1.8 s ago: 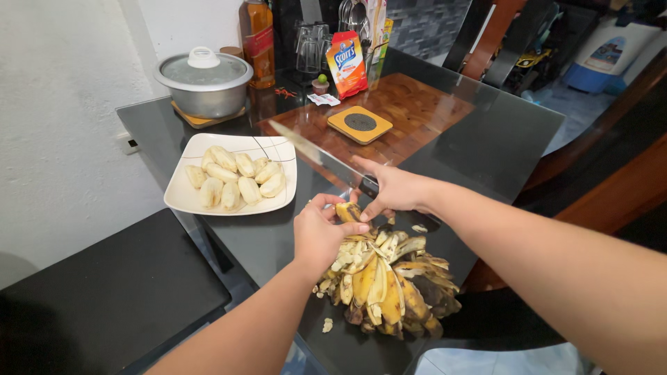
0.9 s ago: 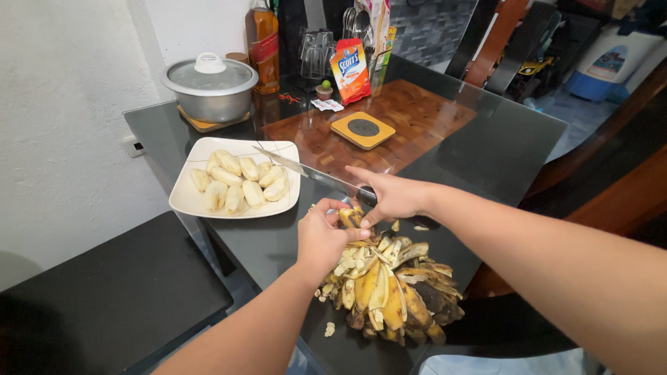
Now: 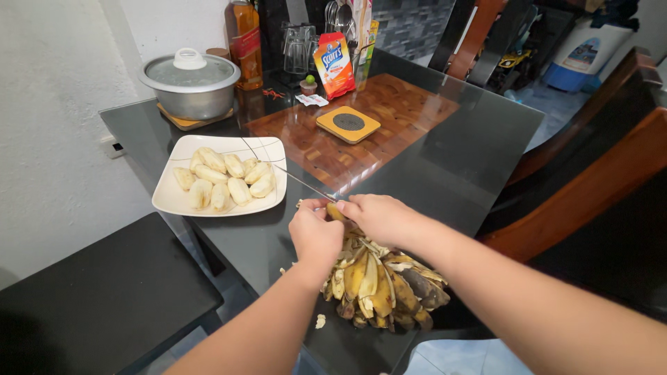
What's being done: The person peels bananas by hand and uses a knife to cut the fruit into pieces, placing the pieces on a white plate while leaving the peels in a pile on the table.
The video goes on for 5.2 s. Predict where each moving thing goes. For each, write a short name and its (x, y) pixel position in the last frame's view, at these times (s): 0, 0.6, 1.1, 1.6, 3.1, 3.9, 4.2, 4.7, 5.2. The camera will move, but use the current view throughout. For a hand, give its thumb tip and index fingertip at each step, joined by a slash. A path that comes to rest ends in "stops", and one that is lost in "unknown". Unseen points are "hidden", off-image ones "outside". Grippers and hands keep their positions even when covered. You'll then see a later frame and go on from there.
kitchen knife with black handle: (346, 206) (398, 204) (376, 177) (355, 189) (371, 228) (357, 185) (338, 217) (347, 217) (386, 221)
left hand: (343, 215)/(327, 205) (354, 224)/(331, 206) (341, 221)/(337, 203) (338, 214)/(339, 202) (328, 213)/(333, 204) (336, 217)/(332, 209) (331, 214)/(334, 211) (338, 213)/(334, 205) (336, 221)/(331, 208)
right hand: (338, 201)/(349, 210) (393, 194)/(401, 226) (378, 176)/(376, 191) (349, 221)/(357, 185) (378, 251)/(394, 236) (344, 202)/(352, 198) (336, 221)/(351, 204) (340, 210)/(344, 207) (387, 199)/(381, 225)

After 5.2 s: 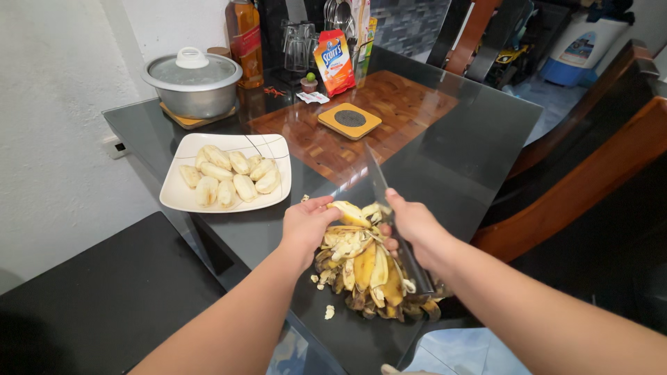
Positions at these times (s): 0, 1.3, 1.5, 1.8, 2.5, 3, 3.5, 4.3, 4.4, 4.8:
kitchen knife with black handle: (389, 210) (358, 216) (368, 214) (399, 215) (352, 223) (353, 193) (341, 199) (340, 191) (337, 178) (334, 185)
small banana: (348, 215) (342, 212) (348, 214) (347, 216) (337, 213) (340, 216) (338, 214) (338, 207) (342, 205) (334, 207)
left hand: (339, 212)/(333, 200) (345, 216)/(333, 196) (345, 217)/(332, 197) (344, 218)/(332, 200) (335, 215)/(327, 202) (338, 217)/(334, 208) (333, 221)/(330, 205) (312, 230)/(293, 215) (307, 237)/(284, 224) (313, 207)/(306, 192)
right hand: (389, 189)/(384, 215) (350, 207)/(352, 201) (360, 202)/(359, 223) (395, 200)/(399, 224) (350, 218)/(340, 218) (354, 214)/(362, 178) (347, 228)/(347, 168) (335, 213)/(337, 170) (336, 204)/(341, 164) (332, 209)/(341, 163)

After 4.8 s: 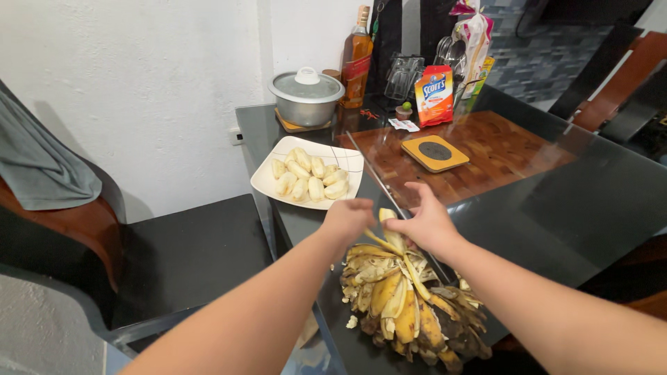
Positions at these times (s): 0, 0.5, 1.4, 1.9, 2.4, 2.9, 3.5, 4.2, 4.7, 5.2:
kitchen knife with black handle: (395, 204) (394, 210) (443, 213) (444, 205) (425, 216) (422, 217) (353, 212) (357, 207) (361, 201) (369, 193)
small banana: (390, 224) (389, 227) (411, 235) (395, 222) (393, 223) (363, 205) (348, 194) (352, 198) (356, 197) (365, 201)
left hand: (371, 219)/(369, 205) (379, 212)/(375, 211) (371, 239)/(365, 217) (406, 233)/(391, 205) (401, 242)/(391, 221) (361, 193)/(372, 200) (339, 180)/(353, 182) (346, 190)/(368, 192) (355, 186)/(369, 185) (362, 190)/(375, 194)
right hand: (386, 225)/(408, 186) (388, 237)/(411, 188) (417, 225)/(451, 203) (430, 202)/(450, 190) (416, 224)/(433, 203) (414, 227)/(430, 205) (357, 229)/(360, 203) (365, 227)/(364, 196) (362, 210)/(358, 190) (369, 199)/(370, 186)

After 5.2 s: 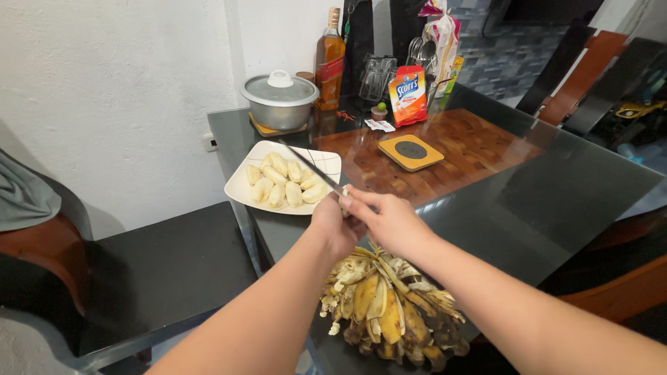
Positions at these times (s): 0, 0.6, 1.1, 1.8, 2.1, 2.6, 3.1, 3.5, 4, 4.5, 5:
kitchen knife with black handle: (345, 196) (333, 209) (332, 208) (327, 213) (332, 211) (331, 205) (329, 202) (350, 208) (325, 209) (319, 207) (350, 198)
small banana: (343, 203) (328, 197) (330, 199) (326, 199) (330, 202) (329, 200) (331, 207) (334, 208) (325, 194) (326, 201) (325, 209)
left hand: (339, 193)/(353, 196) (318, 181)/(329, 184) (319, 186)/(331, 182) (317, 187)/(331, 191) (319, 192)/(336, 189) (317, 187)/(335, 182) (325, 186)/(333, 182) (324, 195)/(335, 196) (313, 184)/(330, 181) (321, 190)/(325, 187) (315, 191)/(331, 189)
right hand: (345, 202)/(346, 189) (334, 224)/(334, 195) (334, 223)/(337, 198) (331, 228)/(333, 200) (335, 226)/(337, 200) (338, 221)/(337, 201) (336, 217)/(339, 197) (347, 192)/(346, 220) (327, 223)/(329, 194) (326, 222)/(330, 205) (348, 199)/(343, 194)

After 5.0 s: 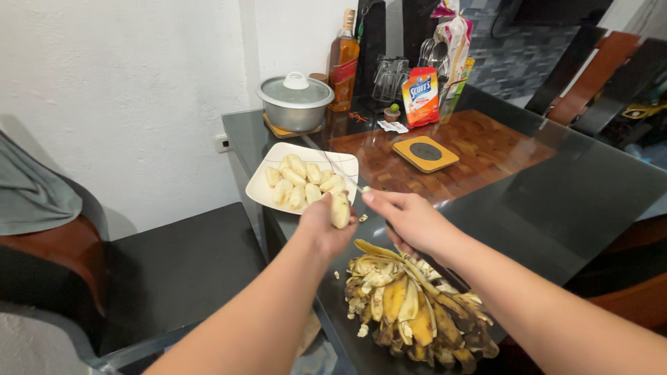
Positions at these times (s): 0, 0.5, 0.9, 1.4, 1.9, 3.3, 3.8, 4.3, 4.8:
kitchen knife with black handle: (370, 200) (344, 213) (341, 211) (376, 188) (343, 203) (344, 200) (360, 200) (349, 195) (380, 194)
right hand: (369, 201)/(362, 196) (351, 228)/(348, 209) (346, 224)/(347, 204) (373, 187)/(364, 200) (350, 218)/(350, 199) (346, 213)/(348, 193) (363, 208)/(357, 196) (351, 206)/(352, 189) (373, 180)/(368, 205)

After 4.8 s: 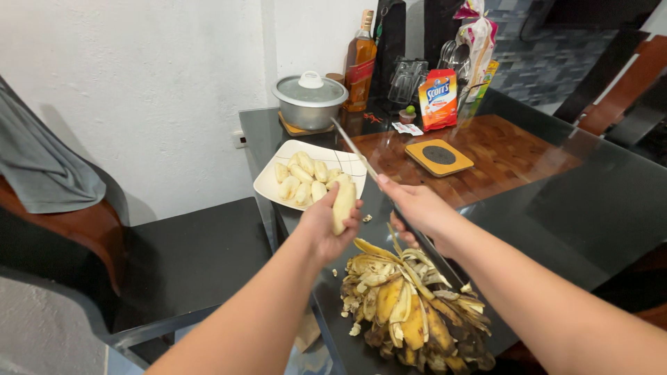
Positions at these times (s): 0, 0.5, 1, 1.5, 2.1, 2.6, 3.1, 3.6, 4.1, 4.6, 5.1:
kitchen knife with black handle: (387, 194) (349, 199) (362, 199) (379, 243) (383, 260) (382, 253) (380, 252) (382, 257) (377, 252) stops
small banana: (343, 205) (338, 206) (343, 210) (331, 224) (337, 245) (337, 244) (330, 244) (327, 246) (325, 242) stops
left hand: (333, 183)/(353, 194) (333, 186)/(349, 194) (343, 190)/(354, 201) (336, 183)/(342, 211) (348, 218)/(347, 222) (350, 219)/(348, 221) (341, 216)/(341, 218) (339, 220)/(338, 224) (337, 217)/(338, 223) stops
right hand: (380, 178)/(374, 204) (353, 210)/(347, 194) (356, 186)/(351, 207) (367, 226)/(383, 212) (388, 235)/(379, 238) (376, 234)/(381, 238) (390, 243)/(400, 239) (392, 249)/(398, 236) (386, 239)/(385, 233) (386, 250)/(389, 242) (388, 247)/(393, 238)

